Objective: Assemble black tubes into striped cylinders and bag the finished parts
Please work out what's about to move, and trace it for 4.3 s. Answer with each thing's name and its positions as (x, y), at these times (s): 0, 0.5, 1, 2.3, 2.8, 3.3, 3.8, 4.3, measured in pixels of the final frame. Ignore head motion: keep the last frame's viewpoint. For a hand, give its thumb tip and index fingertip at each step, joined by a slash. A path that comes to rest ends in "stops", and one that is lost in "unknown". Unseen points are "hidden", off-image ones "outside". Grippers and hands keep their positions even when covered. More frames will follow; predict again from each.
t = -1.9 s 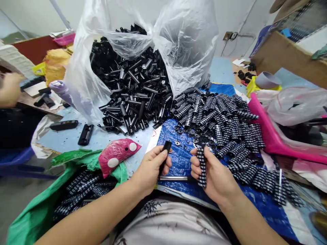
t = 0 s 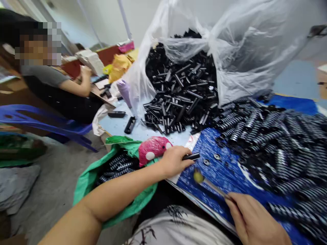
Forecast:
small mallet with yellow tip: (220, 192) (232, 178) (219, 195) (224, 188) stops
black tube: (191, 157) (195, 158) (168, 173) hidden hidden hidden hidden hidden
striped cylinder: (190, 159) (194, 162) (167, 175) hidden hidden hidden hidden hidden
black tube: hidden hidden hidden (169, 119) (213, 158) (217, 166) (220, 167) (227, 171)
striped cylinder: hidden hidden hidden (286, 164) (239, 181) (250, 188) (234, 172) (229, 184)
left hand: (196, 163)/(194, 159) (201, 174)/(195, 164) (169, 184)/(169, 169) (173, 120)/(170, 112) (229, 167)/(219, 166) (230, 169)/(220, 174) (246, 185)/(233, 180) (233, 167)/(229, 181)
right hand: (233, 208)/(229, 197) (237, 191)/(231, 177) (231, 205)/(226, 195) (282, 169)/(291, 157) (223, 176)/(224, 171) (261, 166)/(235, 165) (229, 190)/(251, 155) (218, 198)/(252, 177)

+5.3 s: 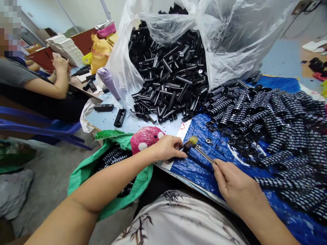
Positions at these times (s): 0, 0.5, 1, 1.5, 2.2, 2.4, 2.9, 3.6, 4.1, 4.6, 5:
small mallet with yellow tip: (207, 157) (191, 178) (207, 179) (221, 177) (221, 177) (221, 177) (221, 177) (221, 177) (223, 165) (204, 173) (203, 181)
black tube: hidden hidden hidden (173, 101) (200, 147) (208, 150) (209, 153) (206, 165) (182, 148) (185, 149) (155, 161)
striped cylinder: hidden hidden hidden hidden (237, 168) (237, 163) (221, 164) (209, 170) (182, 150) (185, 151) (155, 163)
left hand: (190, 157)/(183, 152) (185, 156)/(181, 151) (165, 120)/(165, 119) (169, 109)/(168, 111) (213, 142)/(210, 143) (230, 159)/(219, 156) (227, 154)/(216, 162) (218, 158)/(214, 162) (186, 155)/(182, 150) (188, 159)/(181, 151) (154, 171)/(156, 158)
right hand: (216, 168)/(212, 159) (202, 184)/(195, 174) (209, 182)/(209, 175) (275, 155)/(264, 154) (247, 145)/(224, 145) (253, 147)/(229, 145) (213, 177)/(240, 150) (201, 181)/(221, 153) (232, 179)/(226, 169) (209, 178)/(202, 166) (212, 186)/(208, 178)

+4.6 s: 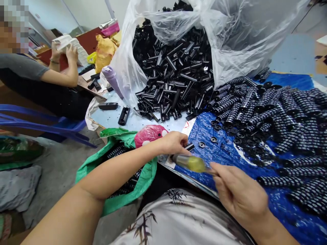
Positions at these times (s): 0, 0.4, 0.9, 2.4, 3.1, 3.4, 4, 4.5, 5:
small mallet with yellow tip: (209, 171) (208, 180) (217, 175) (243, 182) (243, 182) (243, 182) (232, 156) (195, 172) (212, 179)
black tube: (189, 148) (159, 158) hidden hidden hidden hidden hidden hidden hidden
striped cylinder: (189, 150) (159, 160) hidden hidden hidden hidden hidden hidden hidden
black tube: hidden hidden hidden (217, 153) (223, 156) (221, 151) (188, 147) (189, 148) hidden
striped cylinder: hidden hidden hidden (237, 157) (225, 163) (218, 166) (188, 150) (189, 150) hidden
left hand: (192, 157)/(184, 149) (158, 168)/(160, 156) (163, 107)/(160, 110) (243, 167)/(227, 160) (233, 147)/(227, 162) (238, 158)/(228, 158) (192, 156)/(187, 151) (193, 159)/(187, 149) (150, 123)/(154, 122)
right hand: (214, 177)/(207, 164) (217, 185)/(213, 177) (226, 178)/(225, 171) (254, 144)/(226, 142) (213, 177)/(247, 153) (211, 173)/(237, 150) (234, 169)/(229, 160) (202, 176)/(197, 170) (221, 184)/(219, 177)

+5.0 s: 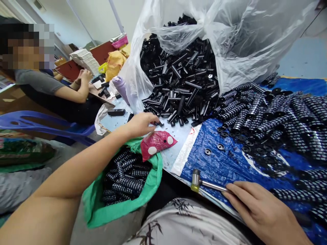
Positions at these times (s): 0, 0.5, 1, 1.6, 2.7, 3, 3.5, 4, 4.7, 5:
small mallet with yellow tip: (221, 189) (254, 189) (254, 189) (254, 189) (254, 189) (254, 189) (250, 172) (207, 181) (228, 192) (229, 193)
black tube: hidden (169, 106) (191, 134) (220, 156) (240, 168) (240, 176) (197, 155) (197, 157) hidden hidden
striped cylinder: hidden hidden (317, 163) (267, 184) (244, 173) (244, 181) (197, 158) (197, 159) hidden hidden
left hand: (157, 129)/(160, 128) (170, 112)/(167, 114) (191, 142)/(187, 147) (234, 154)/(223, 156) (254, 165)/(238, 161) (247, 169)/(232, 163) (200, 165)/(194, 158) (201, 167)/(195, 158) (175, 112)/(169, 112) (175, 114)/(172, 113)
right hand: (231, 195)/(228, 187) outside/(323, 178) outside/(316, 161) (282, 158)/(244, 155) (223, 193)/(270, 162) (230, 205)/(282, 163) (261, 190)/(257, 177) (218, 190)/(212, 179) (268, 199)/(273, 182) (313, 205)/outside

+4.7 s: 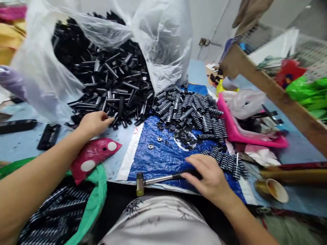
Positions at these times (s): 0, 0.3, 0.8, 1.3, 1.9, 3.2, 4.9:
black tube: hidden (116, 116) (120, 126) (151, 150) (157, 150) (139, 155) hidden
striped cylinder: hidden hidden (208, 152) (179, 157) (166, 153) (139, 157) hidden
left hand: (115, 119)/(109, 120) (117, 120)/(113, 120) (124, 130)/(121, 131) (156, 146)/(153, 147) (173, 157)/(168, 155) (141, 159)/(140, 155) (113, 123)/(113, 120)
right hand: (187, 172)/(187, 158) (208, 163)/(219, 145) (216, 159)/(211, 135) (180, 139)/(171, 146) (174, 147)/(166, 137) (173, 181)/(171, 175) (204, 143)/(202, 140)

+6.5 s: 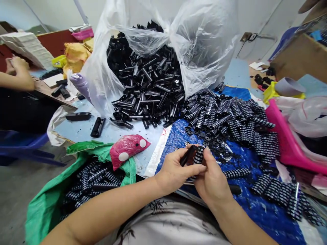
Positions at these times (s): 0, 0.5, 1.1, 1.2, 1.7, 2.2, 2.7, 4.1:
small mallet with yellow tip: (191, 183) (191, 183) (191, 183) (192, 184) (187, 161) (183, 185) (195, 176) (198, 179)
black tube: (188, 155) (185, 153) (183, 154) (170, 151) (168, 155) (158, 159) hidden hidden
striped cylinder: (198, 159) (194, 169) (182, 158) (170, 153) (168, 157) (158, 161) hidden hidden
left hand: (204, 166)/(196, 161) (190, 150)/(192, 162) (187, 158)/(185, 156) (176, 156)/(175, 153) (171, 167)/(165, 160) (153, 173)/(152, 166) (143, 125)/(144, 122) (143, 127)/(139, 127)
right hand: (205, 148)/(192, 146) (186, 182)/(203, 154) (184, 185)/(193, 161) (190, 187)/(190, 174) (191, 170)/(187, 164) (187, 188)/(183, 181) (204, 170)/(201, 165) (222, 152)/(207, 157)

